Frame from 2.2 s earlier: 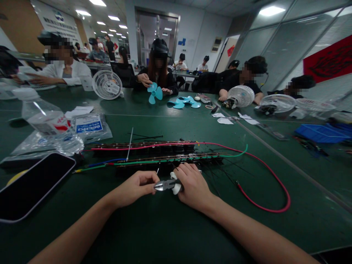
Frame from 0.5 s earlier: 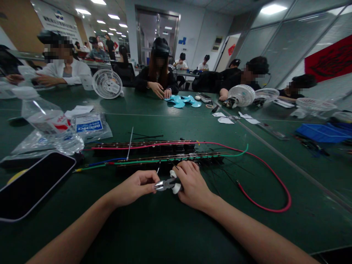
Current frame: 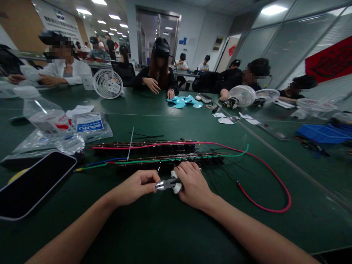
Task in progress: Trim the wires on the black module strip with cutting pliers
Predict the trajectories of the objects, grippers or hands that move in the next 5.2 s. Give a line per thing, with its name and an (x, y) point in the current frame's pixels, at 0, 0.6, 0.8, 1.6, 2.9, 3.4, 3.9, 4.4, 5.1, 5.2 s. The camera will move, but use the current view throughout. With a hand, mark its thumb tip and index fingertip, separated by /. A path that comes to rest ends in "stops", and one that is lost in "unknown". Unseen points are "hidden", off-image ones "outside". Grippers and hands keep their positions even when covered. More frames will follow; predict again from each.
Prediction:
right hand: (178, 182)/(174, 176) (179, 184)/(176, 179) (178, 184)/(175, 179) (182, 181)/(176, 172) (180, 182)/(174, 169) stops

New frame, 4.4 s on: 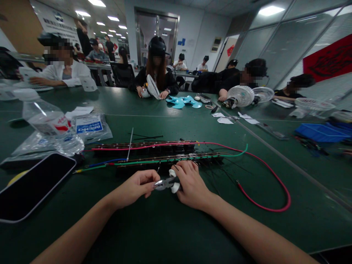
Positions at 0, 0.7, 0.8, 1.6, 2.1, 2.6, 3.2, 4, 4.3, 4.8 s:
right hand: (176, 183)/(170, 170) (177, 183)/(171, 170) (177, 183)/(172, 170) (177, 182)/(172, 173) (178, 184)/(174, 177) (178, 185)/(175, 179) (177, 183)/(172, 170) (177, 183)/(171, 170) (177, 183)/(171, 171) (177, 183)/(173, 175)

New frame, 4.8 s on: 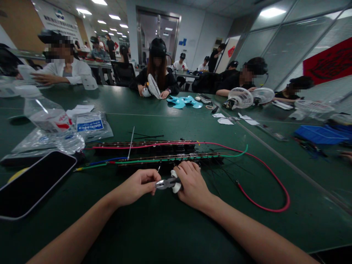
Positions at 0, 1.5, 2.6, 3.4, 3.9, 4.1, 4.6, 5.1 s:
cutting pliers with white-wrapped handles: (170, 183) (170, 181) (171, 181) (171, 178) (173, 177) (173, 176) (175, 174) (175, 174)
left hand: (161, 185)/(159, 187) (161, 183)/(159, 185) (161, 184)/(159, 185) (160, 182)/(159, 184) (160, 184)/(159, 185) (160, 183)/(159, 182) (158, 206)/(154, 217) (166, 202)/(166, 211)

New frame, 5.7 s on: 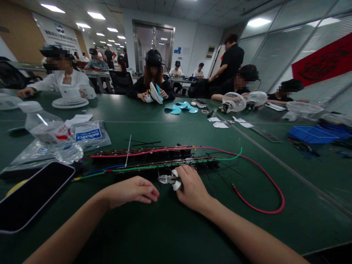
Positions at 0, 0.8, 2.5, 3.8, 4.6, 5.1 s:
left hand: (156, 190)/(159, 197) (125, 199)/(132, 197) (119, 207)/(120, 215) (157, 182)/(159, 184) (151, 178)/(156, 172) (157, 181)/(161, 180)

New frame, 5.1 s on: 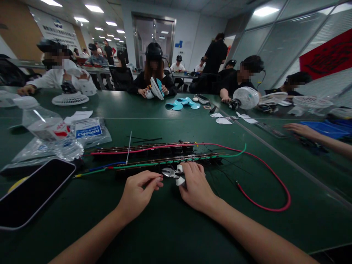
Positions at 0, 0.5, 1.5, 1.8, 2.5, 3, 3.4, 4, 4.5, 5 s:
cutting pliers with white-wrapped handles: (175, 174) (173, 177) (172, 179) stops
left hand: (159, 179)/(163, 177) (160, 179)/(163, 179) (158, 180)/(163, 185) stops
right hand: (183, 181)/(178, 169) (181, 183)/(176, 172) (181, 185)/(175, 174) (181, 185)/(174, 172) (181, 185)/(175, 174) (181, 186)/(176, 176) (181, 186)/(178, 179) (181, 186)/(176, 174) stops

